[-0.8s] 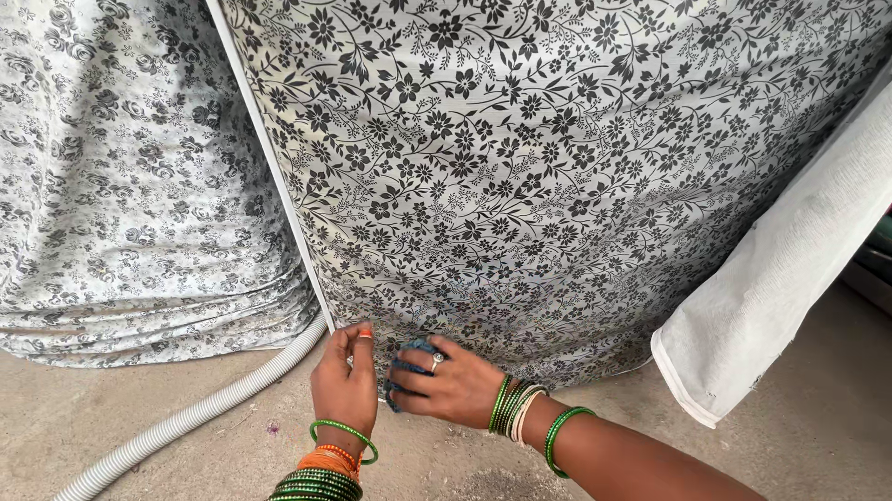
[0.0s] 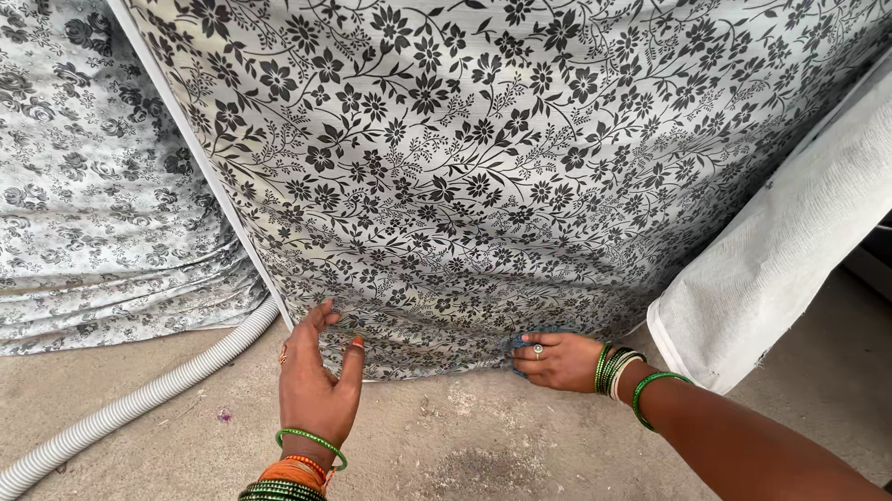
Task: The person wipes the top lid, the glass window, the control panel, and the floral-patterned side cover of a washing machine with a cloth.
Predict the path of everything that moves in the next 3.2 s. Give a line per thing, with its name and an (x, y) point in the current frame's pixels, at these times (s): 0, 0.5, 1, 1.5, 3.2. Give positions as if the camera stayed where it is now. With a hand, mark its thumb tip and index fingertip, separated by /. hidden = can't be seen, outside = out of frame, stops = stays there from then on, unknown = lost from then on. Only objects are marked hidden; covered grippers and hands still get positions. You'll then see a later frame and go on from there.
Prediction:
blue cleaning cloth: (521, 354) (599, 377) (547, 202) (408, 100) hidden
left hand: (352, 343)/(323, 306) (361, 360)/(335, 314) (399, 284)/(394, 209) (316, 228)/(255, 138) unknown
right hand: (549, 376)/(534, 371) (622, 387)/(599, 382) (533, 247)/(521, 216) (443, 160)/(396, 162) unknown

